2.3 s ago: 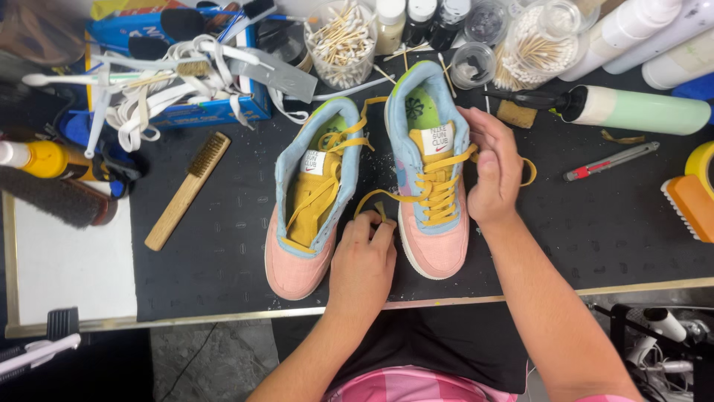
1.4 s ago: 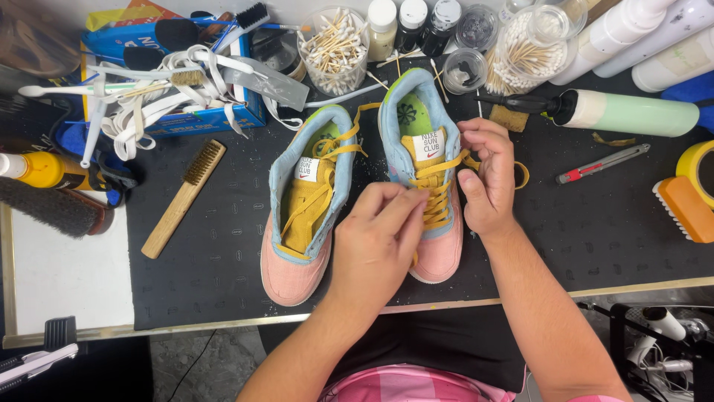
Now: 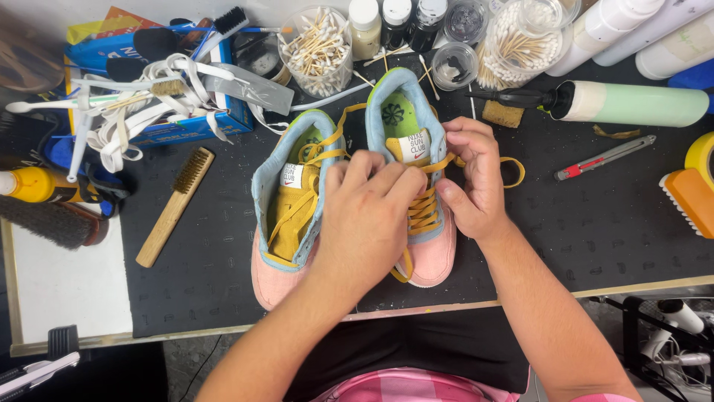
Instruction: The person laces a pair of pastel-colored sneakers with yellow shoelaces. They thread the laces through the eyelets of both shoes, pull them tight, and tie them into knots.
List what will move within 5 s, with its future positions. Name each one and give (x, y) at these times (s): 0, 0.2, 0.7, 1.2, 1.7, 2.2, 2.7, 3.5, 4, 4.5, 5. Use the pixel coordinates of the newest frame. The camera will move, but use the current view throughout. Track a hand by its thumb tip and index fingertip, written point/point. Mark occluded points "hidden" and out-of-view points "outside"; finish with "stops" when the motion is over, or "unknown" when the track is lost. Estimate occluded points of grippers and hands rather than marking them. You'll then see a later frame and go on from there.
pastel pink and blue sneaker: (417, 179) (419, 187) (423, 188) (423, 193) (418, 186) (414, 191) (408, 184) (408, 184) (407, 181) (411, 181) (413, 186)
yellow shoelace: (423, 203) (422, 204) (425, 203) (426, 206) (420, 204) (416, 209) (412, 206) (418, 198) (429, 190) (429, 190) (415, 211)
left hand: (403, 197)/(415, 187) (410, 191)/(421, 169) (405, 190)/(420, 168) (420, 193)/(421, 171) (395, 195)/(420, 157) (403, 183)/(424, 113) (407, 195)/(408, 142) (405, 192)/(418, 168) (415, 199)/(408, 174) (414, 195)/(411, 180) (406, 191)/(422, 123)
right hand: (440, 183)/(452, 136) (440, 182)/(453, 133) (437, 183)/(452, 135) (435, 185)/(447, 137) (438, 186)/(449, 138) (433, 196)/(426, 191) (425, 191)/(428, 183) (423, 202)/(431, 187) (430, 200)/(436, 185) (435, 199)/(437, 185) (432, 205)/(439, 188)

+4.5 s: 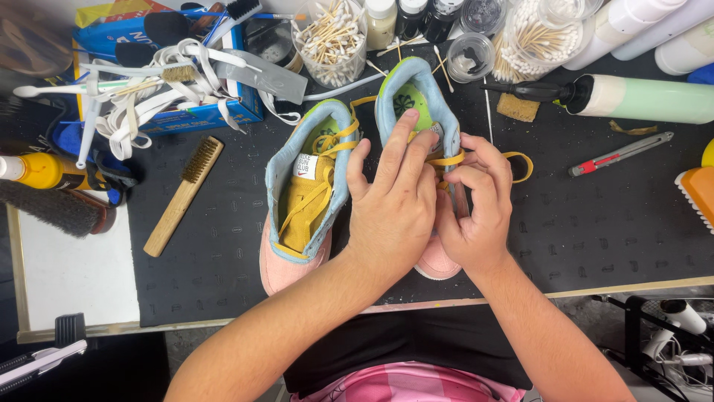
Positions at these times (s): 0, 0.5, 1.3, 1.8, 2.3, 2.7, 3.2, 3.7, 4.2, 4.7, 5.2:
yellow shoelace: (443, 179) (428, 199) (423, 197) (424, 202) (424, 198) (423, 201) (429, 195) (430, 196) (431, 198) (436, 188) (436, 189)
left hand: (428, 183)/(425, 168) (418, 180)/(436, 111) (414, 181)/(435, 105) (419, 188)/(436, 110) (423, 182)/(432, 104) (418, 181)/(430, 105) (428, 179)/(436, 108) (422, 178)/(441, 110) (424, 187)/(439, 110) (435, 164)/(444, 111) (429, 173)/(446, 109)
right hand: (446, 188)/(451, 174) (443, 194)/(452, 176) (440, 193)/(449, 178) (440, 194)/(451, 179) (443, 187)/(443, 168) (438, 184)/(450, 175) (455, 181)/(462, 168) (449, 185)/(456, 176) (445, 193)/(453, 183) outside (696, 189)/outside

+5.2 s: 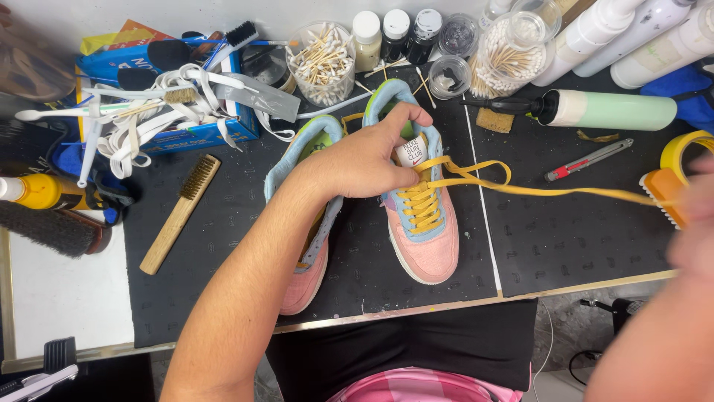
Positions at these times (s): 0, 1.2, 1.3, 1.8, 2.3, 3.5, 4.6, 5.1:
yellow shoelace: (424, 194) (419, 187) (417, 188) (423, 199) (422, 195) (413, 197) (411, 195) (409, 185)
left hand: (417, 179)/(429, 122) (297, 115)/(288, 98) (288, 129)/(276, 111) (417, 180)/(421, 170) (304, 124)/(305, 111) (429, 147)/(400, 140) (388, 153)/(404, 133) (370, 171)/(385, 134)
right hand: (649, 181)/(670, 163) (447, 177)/(445, 165) (444, 177)/(444, 161) (439, 181)/(441, 147) (442, 160)/(429, 152) (431, 156)/(422, 142) (428, 179)/(437, 164) (395, 187)/(400, 174)

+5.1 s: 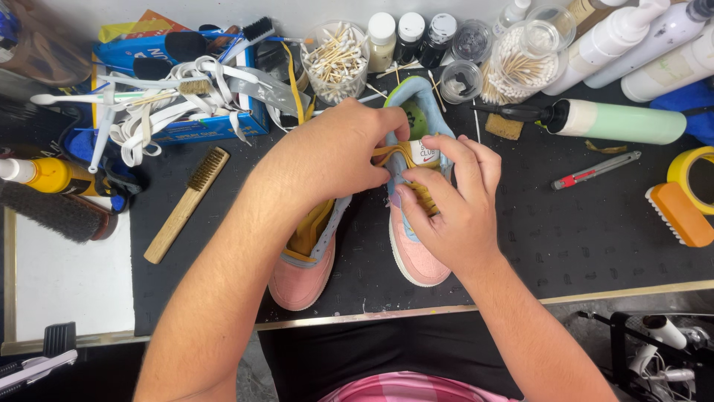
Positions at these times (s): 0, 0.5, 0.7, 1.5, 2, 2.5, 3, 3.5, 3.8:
yellow shoelace: (417, 188) (420, 204) (421, 199) (423, 193) (421, 198) (413, 204) stops
left hand: (379, 172)/(396, 136) (421, 189)/(437, 172) (425, 174)/(437, 163) (292, 208)/(301, 191) (141, 248)/(134, 239) (118, 338)/(123, 317) (383, 216)/(385, 191) (389, 197)/(379, 177) (395, 200)/(393, 177)
right hand: (403, 189)/(409, 176) (419, 194)/(433, 174) (427, 195)/(448, 180) (662, 229)/(652, 220) (559, 177)/(567, 167) (416, 201)/(417, 184) (426, 189)/(422, 177) (412, 192)/(413, 179) (416, 190)/(414, 178)

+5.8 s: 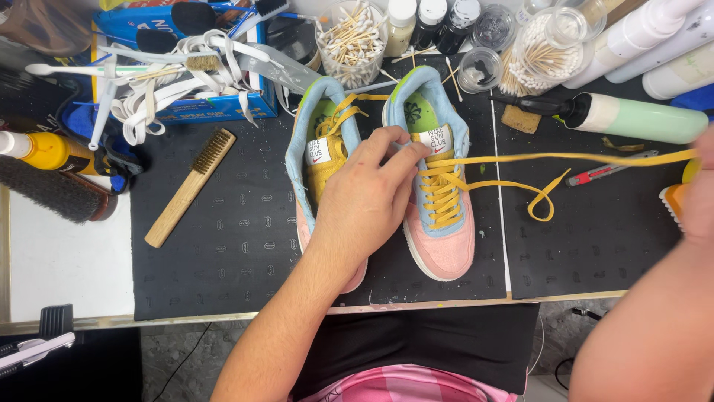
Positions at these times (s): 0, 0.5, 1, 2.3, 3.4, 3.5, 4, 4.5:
pastel pink and blue sneaker: (433, 174) (442, 174) (452, 170) (452, 170) (444, 176) stops
yellow shoelace: hidden (454, 189) (561, 218) (443, 186) (448, 190) (449, 191) (443, 187) (432, 188)
left hand: (415, 175)/(427, 152) (452, 187)/(472, 137) (551, 214)/(554, 205) (389, 129)/(388, 119) (449, 167)/(448, 148) (449, 167)/(449, 147) (417, 138)/(420, 133) (87, 66)/(90, 64)

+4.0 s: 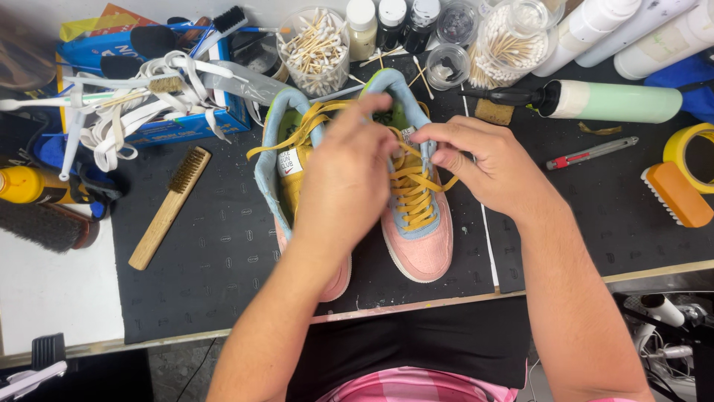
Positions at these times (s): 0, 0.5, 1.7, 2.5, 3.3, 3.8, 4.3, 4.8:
yellow shoelace: (413, 190) (413, 188) (423, 203) (410, 195) (414, 194) (409, 200) stops
left hand: (383, 143)/(384, 138) (51, 102)/(54, 100) (420, 179)/(417, 176) (396, 151)/(390, 147) (405, 126)/(400, 127) (406, 173)/(405, 130) (402, 186)/(402, 132) (398, 175)/(398, 137)
right hand: (432, 156)/(415, 136) (432, 146)/(418, 139) (423, 180)/(426, 163) (426, 175)/(429, 167) (424, 170)/(418, 137) (423, 181)/(421, 168) (421, 183)/(426, 172) (421, 188)/(417, 175)

